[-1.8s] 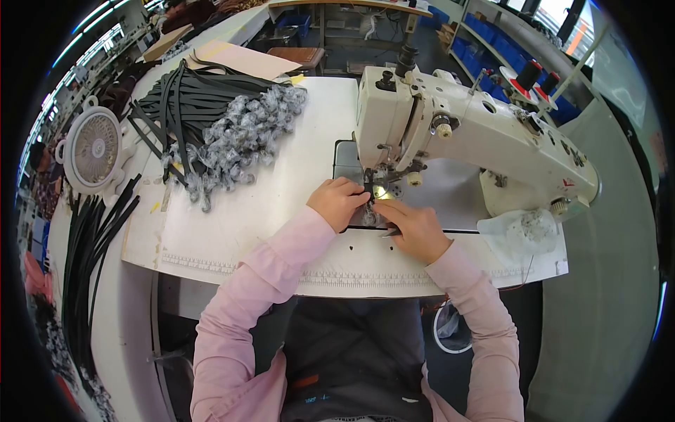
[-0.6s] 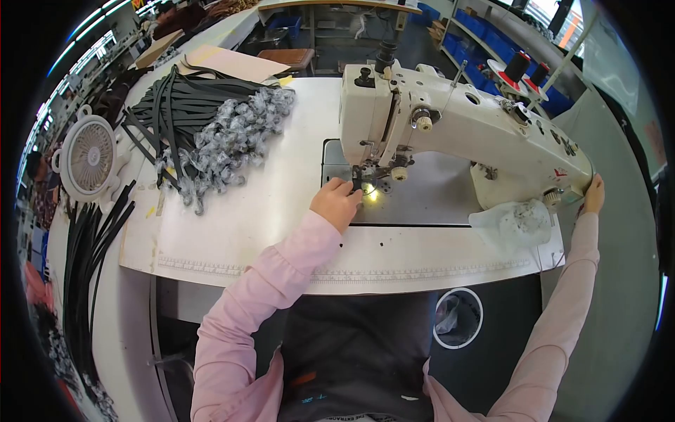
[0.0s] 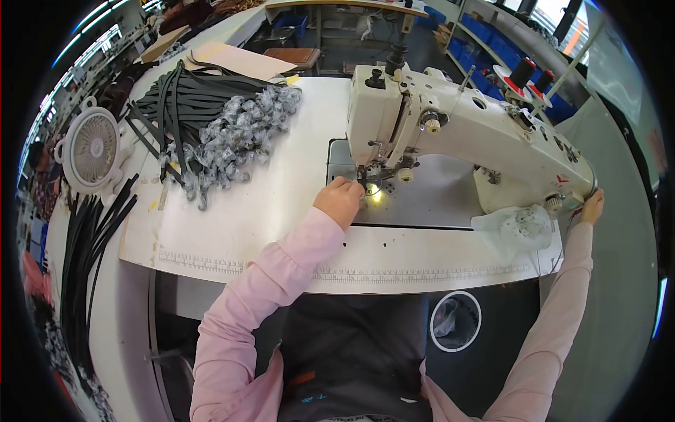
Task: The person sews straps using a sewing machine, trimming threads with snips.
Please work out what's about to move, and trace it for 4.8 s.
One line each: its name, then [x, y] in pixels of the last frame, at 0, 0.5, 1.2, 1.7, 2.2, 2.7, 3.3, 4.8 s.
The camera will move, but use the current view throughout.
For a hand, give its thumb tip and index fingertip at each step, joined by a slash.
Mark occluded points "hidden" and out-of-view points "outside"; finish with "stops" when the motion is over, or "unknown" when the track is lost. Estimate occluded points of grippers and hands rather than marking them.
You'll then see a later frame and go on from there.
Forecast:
black strap with metal clasp: [361, 177] [361, 178] [362, 178] [361, 177] [360, 176] [361, 176] [361, 177] [340, 131]
left hand: [355, 200]/[362, 191] [355, 199]/[362, 190] [355, 198]/[363, 189] [354, 198]/[362, 187] [353, 197]/[361, 189] [353, 197]/[361, 187] [352, 195]/[359, 188] [330, 171]/[330, 168]
right hand: [601, 187]/[594, 186] [593, 185]/[587, 186] [598, 176]/[596, 177] [592, 181]/[588, 188] [594, 190]/[587, 188] [597, 174]/[597, 177] [598, 184]/[593, 183] [594, 169]/[593, 174]

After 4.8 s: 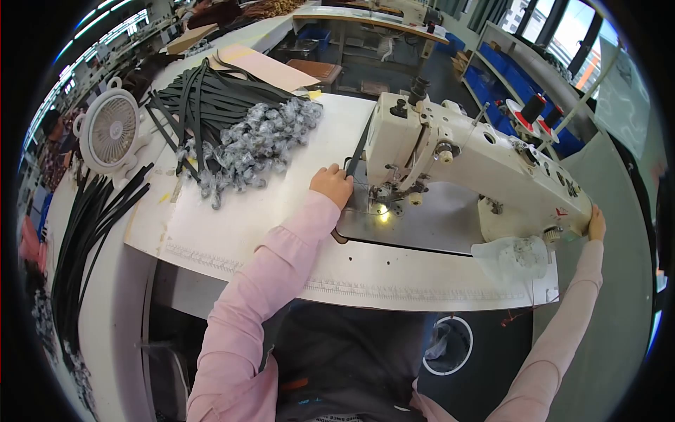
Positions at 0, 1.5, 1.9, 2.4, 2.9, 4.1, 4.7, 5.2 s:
black strap with metal clasp: [169, 139] [159, 185] [346, 336] [348, 286] [360, 272] [362, 268] [368, 271] [367, 274]
metal thread snips on red cord: hidden [407, 303] [364, 354] [503, 304] [571, 258] hidden hidden hidden
left hand: [343, 188]/[344, 185] [240, 256]/[241, 245] [330, 279]/[340, 279] [334, 232]/[340, 205] [351, 232]/[362, 217] [361, 222]/[374, 211] stops
right hand: [595, 204]/[594, 208] [390, 294]/[382, 291] [349, 362]/[338, 356] [344, 334]/[337, 339] [595, 250]/[595, 245] [593, 195]/[592, 199] [594, 213]/[589, 218] [597, 220]/[590, 220]

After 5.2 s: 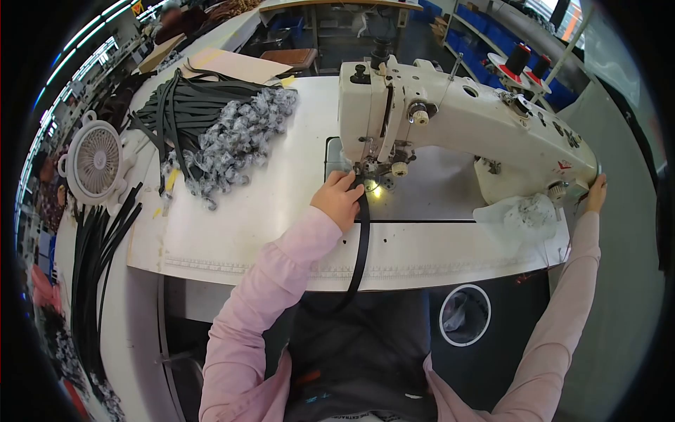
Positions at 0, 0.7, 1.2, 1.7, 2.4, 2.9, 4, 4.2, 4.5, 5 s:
black strap with metal clasp: [361, 256] [361, 253] [358, 253] [352, 255] [354, 251] [357, 254] [367, 254] [366, 236] [366, 232] [370, 211]
metal thread snips on red cord: hidden [574, 203] [563, 214] hidden hidden hidden [448, 267] [380, 283] [378, 272] [384, 262]
left hand: [351, 205]/[362, 187] [352, 203]/[360, 185] [349, 202]/[362, 188] [350, 201]/[360, 189] [350, 200]/[359, 186] [349, 202]/[357, 186] [352, 210]/[360, 196] [351, 210]/[360, 196] [344, 203]/[357, 191] [332, 136]/[346, 122]
right hand: [603, 172]/[595, 172] [595, 181]/[588, 180] [577, 191]/[573, 191] [598, 152]/[596, 154] [597, 155]/[600, 159] [600, 173]/[596, 170] [437, 244]/[440, 239] [371, 274]/[362, 262] [370, 266]/[368, 257] [370, 262]/[370, 241]

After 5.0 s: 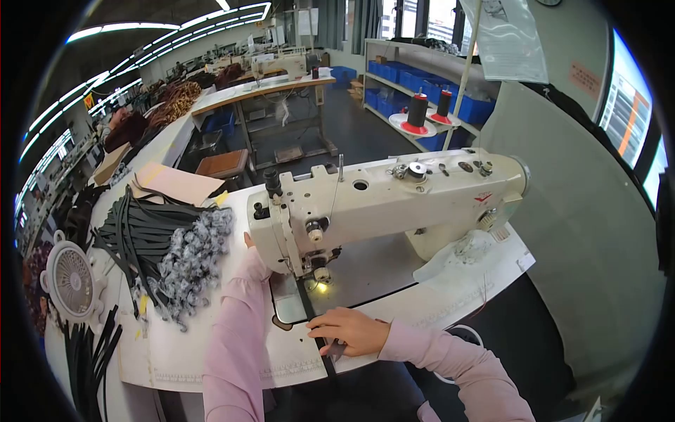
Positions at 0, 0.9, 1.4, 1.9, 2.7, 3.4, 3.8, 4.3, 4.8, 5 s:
black strap with metal clasp: hidden [247, 254] [245, 258] [152, 234] hidden hidden hidden hidden hidden hidden
black strap with metal clasp: [310, 311] [318, 340] [305, 320] [303, 318] [311, 324] [313, 318] [321, 337] stops
metal thread snips on red cord: [335, 349] [288, 295] [327, 355] [333, 357] [333, 360] [333, 356] [454, 197] [441, 201] stops
left hand: [269, 245]/[278, 230] [271, 317]/[266, 296] [269, 317]/[264, 291] [152, 285]/[143, 263] [168, 371]/[170, 355] [308, 320]/[304, 294] stops
right hand: [323, 352]/[317, 336] [311, 300]/[303, 291] [321, 349]/[313, 344] [323, 349]/[315, 347] [329, 348]/[319, 348] [332, 347]/[315, 343] [446, 203]/[455, 166] [436, 206]/[447, 168] stops

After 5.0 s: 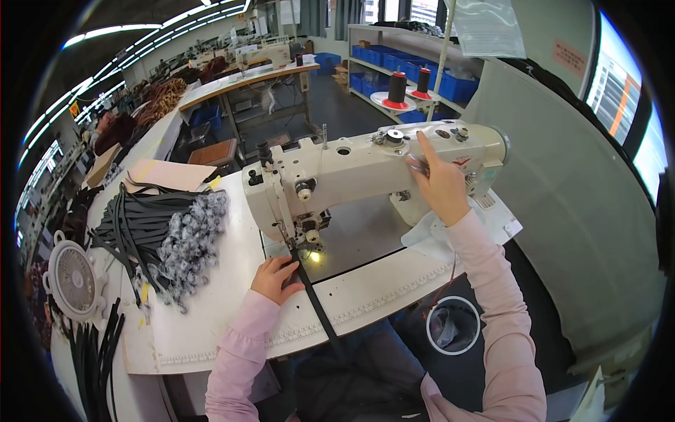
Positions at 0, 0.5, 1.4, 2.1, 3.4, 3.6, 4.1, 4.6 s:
black strap with metal clasp: [316, 304] [310, 292] [299, 271] [289, 251] [282, 243] [241, 209] [232, 223] [231, 226]
metal thread snips on red cord: [417, 165] [417, 166] [423, 169] [422, 231] hidden hidden hidden [497, 186]
right hand: [413, 168]/[421, 133] [413, 169]/[424, 133] [409, 165]/[422, 133] [411, 222]/[416, 195] [508, 139]/[509, 145] [508, 140]/[507, 147] [505, 160]/[499, 160] [508, 158]/[502, 161]

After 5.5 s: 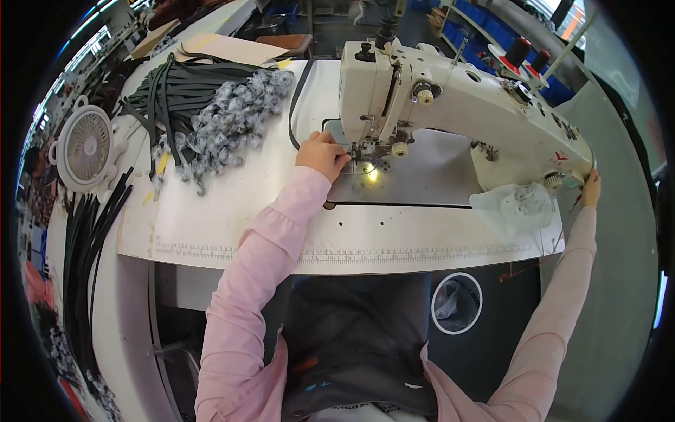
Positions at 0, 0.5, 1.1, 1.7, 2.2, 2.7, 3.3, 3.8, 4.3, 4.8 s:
black strap with metal clasp: [293, 111] [282, 144] [307, 157] [309, 258] [369, 271] [372, 263] [364, 238] stops
metal thread snips on red cord: hidden hidden [551, 203] [378, 247] [379, 251] [378, 259] [406, 227] [522, 72] [527, 75] [528, 91]
left hand: [345, 160]/[342, 156] [362, 200]/[358, 197] [367, 209]/[361, 206] [384, 304]/[382, 289] [368, 325]/[371, 312] [359, 308]/[357, 297] [356, 203]/[362, 176] [354, 207]/[357, 179] unknown
right hand: [592, 166]/[588, 168] [585, 177]/[579, 174] [554, 199]/[548, 193] [374, 238]/[366, 230] [375, 243]/[372, 238] [378, 251]/[372, 246] [410, 213]/[402, 200] [528, 85]/[511, 78] [535, 91]/[522, 84] [541, 110]/[519, 81]

